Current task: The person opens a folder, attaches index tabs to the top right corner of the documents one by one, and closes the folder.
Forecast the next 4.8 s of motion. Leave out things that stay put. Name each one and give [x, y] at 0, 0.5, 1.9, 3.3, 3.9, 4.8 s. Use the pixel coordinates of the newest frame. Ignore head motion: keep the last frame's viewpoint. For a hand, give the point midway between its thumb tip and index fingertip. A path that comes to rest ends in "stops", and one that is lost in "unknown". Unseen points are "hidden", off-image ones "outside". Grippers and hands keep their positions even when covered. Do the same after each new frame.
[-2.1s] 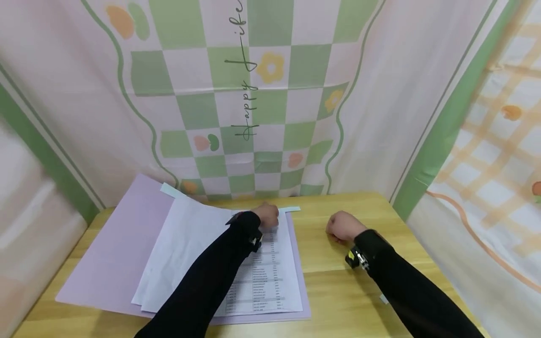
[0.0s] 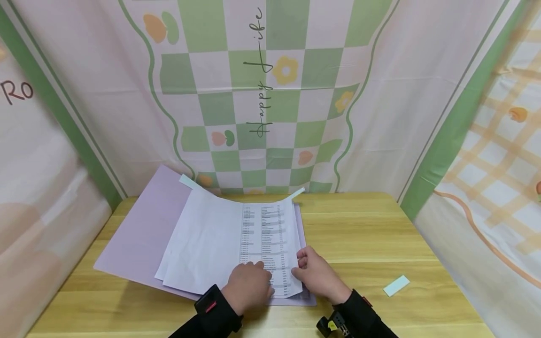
left hand: [278, 289] [290, 266] [224, 268] [244, 314] [247, 323] [248, 321]
right hand: [302, 267] [293, 269] [293, 286] [293, 283] [246, 272] [250, 226]

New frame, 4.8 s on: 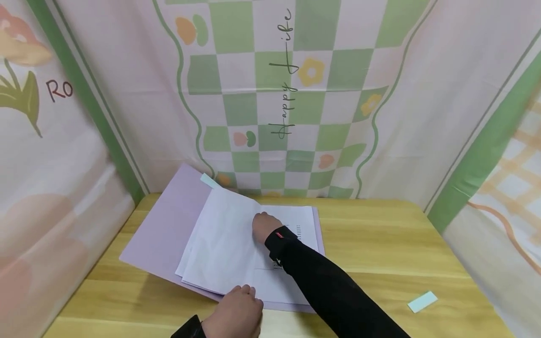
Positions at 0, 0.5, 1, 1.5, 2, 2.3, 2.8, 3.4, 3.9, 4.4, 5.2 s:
pad of pale green index tabs: [422, 301] [422, 301] [422, 301] [422, 301] [422, 301] [422, 301] [422, 301] [422, 301] [429, 301] [429, 298] [347, 236]
left hand: [265, 324] [265, 322] [266, 321] [264, 326] [262, 329] [260, 334] [264, 332] [265, 330] [269, 324] [270, 325] [297, 286]
right hand: [267, 227] [266, 211] [266, 207] [266, 242] [265, 292] [265, 301] [285, 299] [362, 297] [438, 309] [442, 303] [357, 242]

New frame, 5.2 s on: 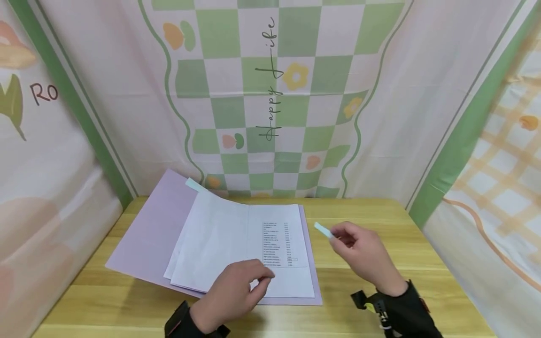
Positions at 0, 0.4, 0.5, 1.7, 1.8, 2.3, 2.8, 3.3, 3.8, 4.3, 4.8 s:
pad of pale green index tabs: [326, 232] [294, 245] [292, 250] [286, 260] [286, 260] [285, 257] [286, 253] [288, 259] [286, 259] [284, 259] [279, 256]
left hand: [281, 282] [295, 247] [295, 247] [294, 261] [294, 261] [294, 259] [293, 255] [295, 260] [295, 261] [292, 261] [286, 256]
right hand: [339, 239] [307, 251] [303, 255] [301, 264] [301, 265] [300, 262] [299, 260] [300, 266] stops

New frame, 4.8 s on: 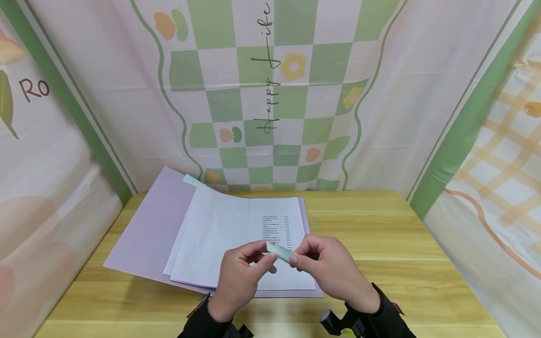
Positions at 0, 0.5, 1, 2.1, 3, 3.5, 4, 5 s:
pad of pale green index tabs: [278, 251] [263, 253] [281, 270] [360, 312] [401, 300] [405, 297] [410, 295] [410, 295]
pale green index tab: [287, 255] [299, 248] [330, 254] [357, 244] [369, 237] [372, 235] [370, 234] [307, 238]
left hand: [286, 250] [267, 243] [281, 275] outside [402, 330] [403, 326] [376, 293] [302, 238]
right hand: [302, 261] [316, 257] [347, 263] [373, 253] [386, 246] [389, 245] [387, 242] [316, 238]

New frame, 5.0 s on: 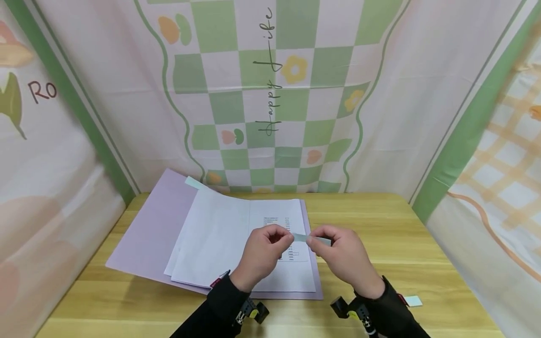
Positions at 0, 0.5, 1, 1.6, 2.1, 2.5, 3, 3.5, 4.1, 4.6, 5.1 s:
pale green index tab: [308, 239] [306, 222] [302, 190] [296, 192] [299, 196] [300, 196] [300, 197] [298, 199] stops
left hand: [302, 240] [299, 227] [298, 195] [295, 198] [297, 201] [296, 202] [298, 200] [297, 202] [299, 202] [298, 206] [296, 208]
right hand: [317, 240] [306, 229] [314, 197] [308, 198] [311, 203] [310, 203] [312, 204] [308, 199] [310, 200] [312, 204] [320, 206]

